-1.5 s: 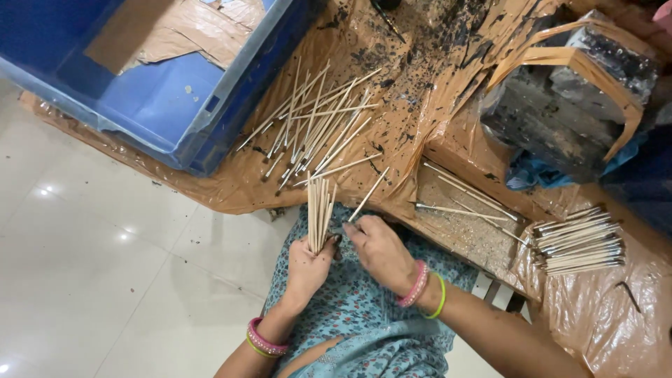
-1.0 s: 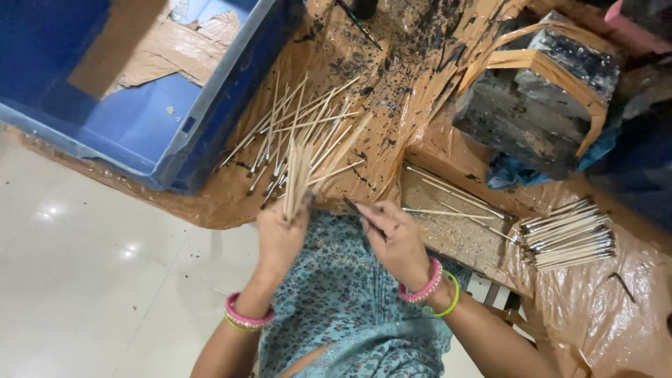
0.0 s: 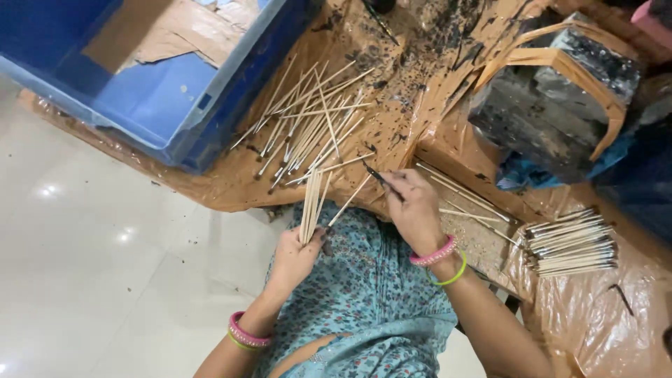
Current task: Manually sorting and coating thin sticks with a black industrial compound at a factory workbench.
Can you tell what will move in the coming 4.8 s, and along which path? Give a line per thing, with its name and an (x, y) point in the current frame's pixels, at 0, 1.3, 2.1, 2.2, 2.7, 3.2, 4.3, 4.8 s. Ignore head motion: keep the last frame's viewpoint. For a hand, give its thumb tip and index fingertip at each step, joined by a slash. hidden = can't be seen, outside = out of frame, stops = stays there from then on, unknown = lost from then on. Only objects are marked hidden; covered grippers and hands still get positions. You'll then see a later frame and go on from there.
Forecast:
bundle of thin wooden brushes: (311, 208) (325, 212) (308, 206) (304, 208) (304, 206) (318, 212) (304, 139) (303, 224)
small black scraper blade: (381, 180) (354, 186) (338, 220) (341, 214) (349, 199) (338, 214) (367, 215) (379, 229)
left hand: (320, 234)/(325, 242) (325, 234)/(326, 239) (324, 235)/(331, 240) (324, 236)/(330, 241) (323, 234)/(331, 239) (322, 234)/(323, 236) (287, 171)/(286, 161) (312, 253)/(311, 245)
right hand: (387, 189)/(383, 176) (356, 202)/(346, 188) (353, 223)/(339, 209) (352, 226)/(340, 211) (353, 213)/(345, 198) (345, 225)/(336, 211) (367, 222)/(362, 206) (369, 233)/(361, 221)

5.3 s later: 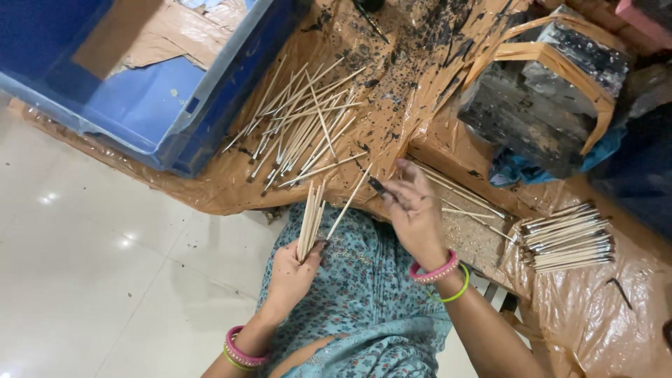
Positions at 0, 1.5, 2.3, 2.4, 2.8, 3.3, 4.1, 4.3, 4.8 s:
bundle of thin wooden brushes: (311, 220) (310, 215) (326, 230) (327, 223) (329, 226) (306, 214) (313, 218) (311, 222) (243, 145)
small black scraper blade: (380, 188) (349, 207) (360, 179) (356, 196) (356, 201) (356, 206) (345, 203) (360, 181) (376, 212)
left hand: (321, 251)/(324, 253) (324, 243)/(324, 244) (324, 242)/(318, 246) (325, 239)/(317, 243) (325, 240)/(319, 242) (323, 241)/(324, 244) (321, 239)/(321, 242) (320, 239)/(320, 242) (263, 176)/(267, 166)
right hand: (381, 201)/(374, 185) (351, 221)/(344, 208) (362, 199)/(351, 182) (357, 209)/(351, 197) (346, 225)/(341, 218) (355, 222)/(347, 209) (348, 213)/(343, 200) (356, 209)/(348, 189) (377, 220)/(374, 204)

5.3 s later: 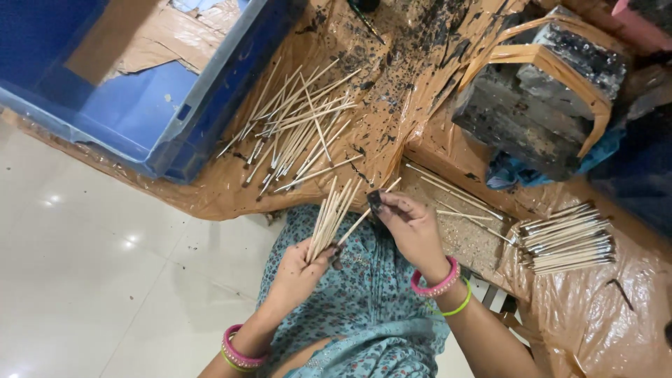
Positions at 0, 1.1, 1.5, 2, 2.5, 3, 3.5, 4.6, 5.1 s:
bundle of thin wooden brushes: (330, 218) (327, 223) (310, 215) (301, 211) (321, 220) (337, 229) (321, 218) (310, 217) (317, 219)
small black scraper blade: (376, 203) (355, 193) (353, 189) (332, 230) (354, 197) (355, 197) (356, 198) (325, 233) (360, 189)
thin wooden brush: (366, 213) (351, 199) (350, 200) (350, 198) (351, 202) (357, 199) (352, 202) stops
left hand: (328, 253)/(335, 248) (325, 243)/(319, 251) (323, 241)/(322, 247) (323, 240)/(327, 242) (327, 243)/(328, 249) (330, 247)/(325, 247) stops
right hand: (378, 214)/(372, 202) (352, 209)/(355, 212) (357, 207)/(350, 198) (340, 230)/(336, 224) (355, 214)/(347, 203) (353, 219)/(340, 208) (357, 213)/(345, 199) (339, 235)/(330, 223) (358, 204)/(350, 191)

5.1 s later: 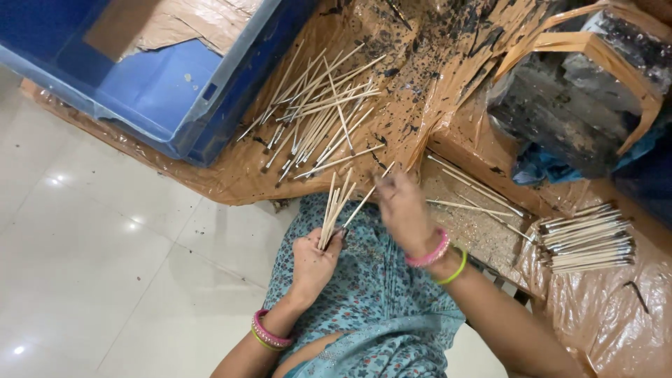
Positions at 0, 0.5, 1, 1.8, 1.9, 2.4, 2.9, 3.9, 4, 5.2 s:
bundle of thin wooden brushes: (333, 212) (308, 170) (280, 237) (330, 221) (327, 218) (320, 213) (339, 226) (330, 218) (331, 217) (342, 197)
small black scraper blade: (379, 183) (396, 181) (334, 144) (383, 195) (377, 195) (354, 221) (386, 177) (404, 181) (395, 190) (384, 200)
thin wooden brush: (369, 194) (348, 140) hidden hidden hidden hidden hidden hidden hidden hidden
left hand: (340, 234)/(340, 236) (315, 191)/(315, 189) (296, 249)/(306, 244) (341, 249)/(348, 243) (338, 248)/(343, 246) (336, 239)/(336, 245) (343, 241)/(339, 254) (354, 242)/(360, 242) (353, 242)/(358, 242) (340, 231)/(344, 227)
right hand: (377, 198)/(369, 185) (401, 193)/(395, 175) (347, 152)/(340, 143) (389, 205)/(384, 194) (390, 202)/(386, 191) (359, 225)/(354, 214) (383, 198)/(379, 187) (401, 206)/(394, 189) (399, 208)/(393, 191) (373, 212)/(371, 198)

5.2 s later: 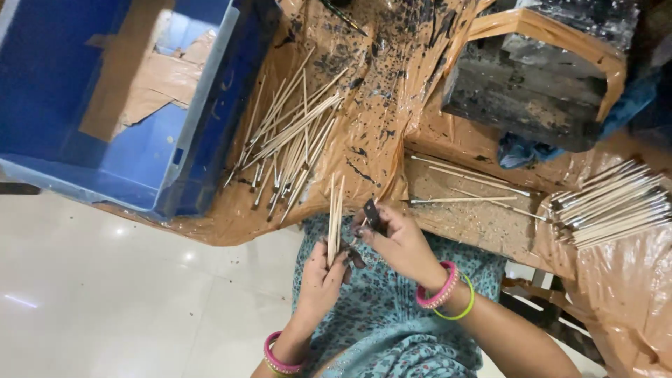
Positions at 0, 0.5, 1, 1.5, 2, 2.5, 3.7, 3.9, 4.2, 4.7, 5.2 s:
bundle of thin wooden brushes: (335, 220) (306, 235) (309, 231) (320, 235) (317, 235) (312, 234) (312, 229) (270, 184) (287, 210) (321, 236) (312, 237)
small black scraper blade: (373, 216) (368, 208) (353, 213) (350, 224) (352, 230) (355, 220) (365, 234) (370, 224) (372, 223) (366, 214) (352, 228)
thin wooden brush: hidden (346, 224) (350, 216) (349, 216) (350, 217) (352, 216) (340, 195) hidden hidden hidden hidden
thin wooden brush: hidden hidden hidden hidden hidden hidden hidden hidden (309, 203) (358, 221) (354, 220)
left hand: (340, 254)/(343, 249) (326, 261)/(330, 261) (329, 259)/(332, 257) (329, 254)/(333, 260) (330, 255)/(333, 262) (330, 258)/(336, 260) (315, 240)/(312, 254) (262, 207)/(259, 196) (302, 233)/(311, 234) (332, 265)/(337, 267) (332, 260)/(338, 258)
right hand: (364, 231)/(361, 217) (372, 216)/(364, 198) (360, 231)/(345, 218) (357, 236)/(344, 223) (364, 242)/(347, 229) (362, 238)/(349, 225) (362, 241)/(351, 226) (376, 233)/(368, 215) (375, 234)/(367, 219) (370, 223)/(363, 209) (360, 242)/(345, 229)

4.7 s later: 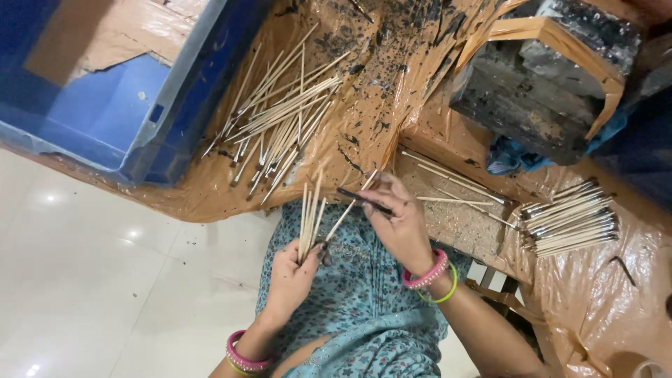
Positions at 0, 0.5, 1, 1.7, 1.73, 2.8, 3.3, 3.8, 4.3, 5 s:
bundle of thin wooden brushes: (310, 218) (297, 219) (320, 225) (298, 216) (298, 216) (299, 215) (268, 181) (305, 215) (299, 220) (318, 231)
small black scraper blade: (363, 201) (345, 213) (349, 211) (338, 227) (330, 238) (344, 241) (372, 215) (357, 187) (341, 222) (337, 233)
thin wooden brush: (350, 207) (343, 206) (345, 204) (345, 203) (347, 201) (338, 193) hidden hidden hidden hidden
thin wooden brush: hidden hidden hidden hidden hidden hidden (293, 181) (348, 205) stops
left hand: (319, 250)/(324, 252) (317, 245)/(323, 243) (320, 243)/(320, 248) (319, 241)/(324, 244) (319, 241)/(323, 246) (305, 233)/(309, 240) (282, 211)/(287, 214) (315, 248)/(320, 244) (316, 245)/(318, 244) (321, 249)/(318, 250)
right hand: (366, 209)/(362, 195) (351, 228)/(339, 214) (353, 224)/(348, 213) (349, 232)/(338, 218) (344, 241)/(333, 228) (343, 247)/(336, 233) (373, 226)/(369, 211) (370, 199)/(364, 187) (348, 230)/(338, 217) (346, 239)/(335, 227)

